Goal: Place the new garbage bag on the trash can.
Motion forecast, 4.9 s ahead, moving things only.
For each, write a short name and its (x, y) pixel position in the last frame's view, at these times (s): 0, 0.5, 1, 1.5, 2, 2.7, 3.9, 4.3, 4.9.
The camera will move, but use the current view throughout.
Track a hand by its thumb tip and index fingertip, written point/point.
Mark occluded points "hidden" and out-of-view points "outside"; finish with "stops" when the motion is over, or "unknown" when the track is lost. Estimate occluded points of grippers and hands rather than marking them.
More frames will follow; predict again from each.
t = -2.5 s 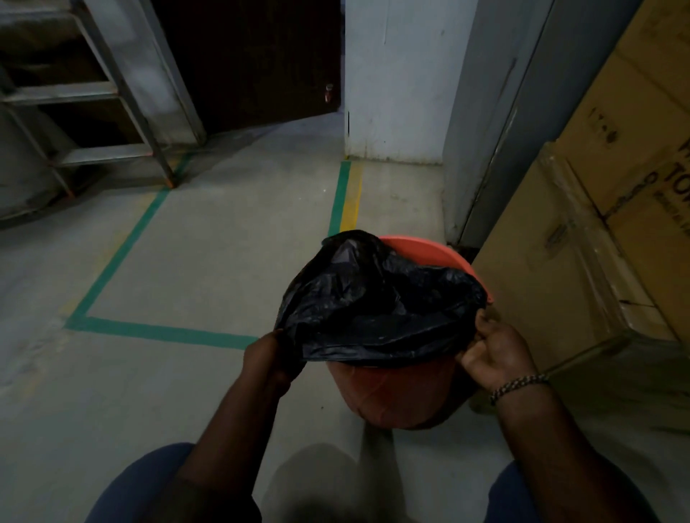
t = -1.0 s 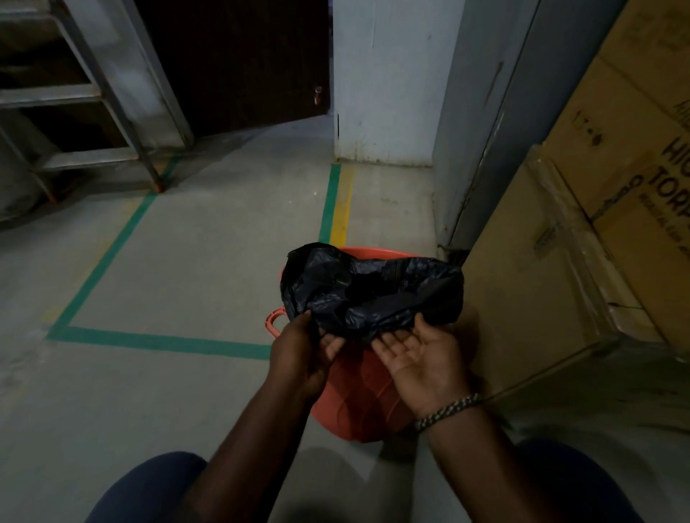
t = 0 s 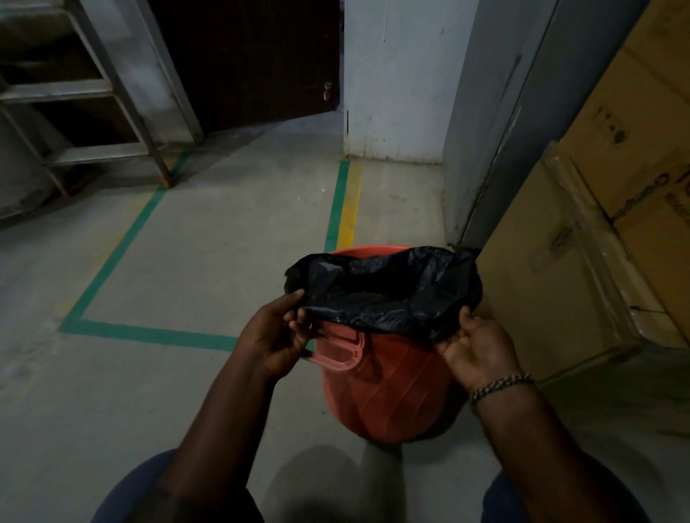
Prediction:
black garbage bag: (383, 291) (378, 292) (387, 297) (375, 291) (368, 291) (385, 281) (394, 283) (384, 288) (376, 288)
red plastic trash can: (388, 361) (389, 362) (395, 366) (378, 374) (368, 373) (372, 363) (388, 362) stops
left hand: (305, 299)/(302, 302) (295, 312)/(300, 315) (310, 327)/(315, 319) (305, 294)/(318, 297) (310, 295)/(323, 295) (345, 297)/(366, 298) (322, 309)/(322, 318) (307, 327)/(312, 313) (295, 317)/(299, 316)
right hand: (455, 308)/(445, 298) (460, 304)/(447, 292) (474, 309)/(458, 300) (477, 294)/(468, 288) (457, 304)/(451, 300) (394, 310)/(381, 315) (434, 298)/(426, 296) (435, 299)/(431, 296) (441, 301)/(436, 298)

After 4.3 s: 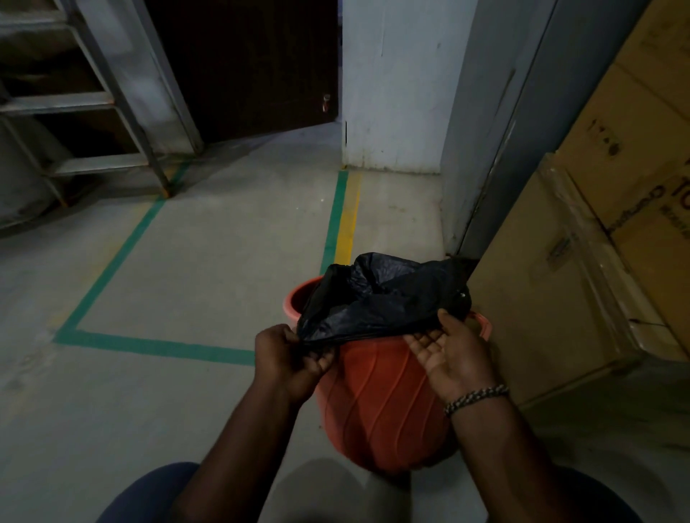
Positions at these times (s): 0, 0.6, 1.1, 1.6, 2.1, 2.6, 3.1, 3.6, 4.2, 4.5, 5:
black garbage bag: (382, 300) (373, 300) (374, 304) (374, 298) (365, 286) (360, 286) (367, 286) (362, 289) (369, 287) (368, 291) (374, 300)
red plastic trash can: (384, 377) (385, 377) (386, 380) (387, 373) (369, 352) (364, 355) (369, 356) (365, 358) (373, 357) (377, 363) (385, 375)
left hand: (304, 340)/(309, 325) (291, 329)/(296, 327) (293, 346)/(298, 340) (311, 328)/(316, 325) (331, 319)/(341, 318) (316, 331)/(322, 352) (307, 344)/(302, 347) (295, 328)/(293, 336) (294, 338)/(298, 332) (286, 340)/(286, 344) (302, 322)/(302, 328)
right hand: (433, 311)/(428, 307) (439, 312)/(434, 310) (446, 314)/(443, 310) (468, 309)/(457, 299) (412, 326)/(401, 325) (406, 330)/(405, 326) (429, 323)/(429, 321) (423, 324)/(419, 319) (435, 317)/(429, 312) (440, 319)/(433, 315) (450, 325)/(443, 317)

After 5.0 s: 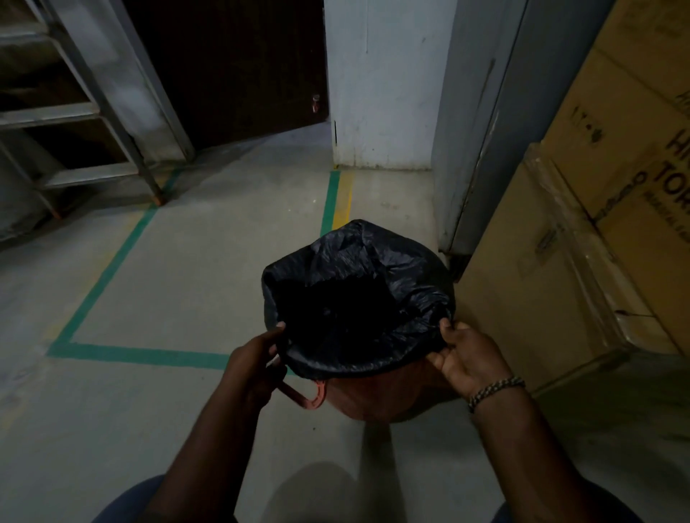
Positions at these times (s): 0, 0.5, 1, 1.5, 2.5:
black garbage bag: (359, 301) (357, 299) (368, 303) (372, 310) (360, 342)
red plastic trash can: (372, 377) (369, 378) (376, 388) (374, 396) (360, 434)
left hand: (286, 326)/(287, 332) (295, 341)/(291, 343) (337, 358)/(339, 363) (304, 336)/(309, 338) (281, 334)/(288, 345)
right hand: (437, 323)/(430, 316) (450, 314)/(443, 307) (448, 315)/(438, 314) (458, 321)/(448, 316) (455, 332)/(435, 333)

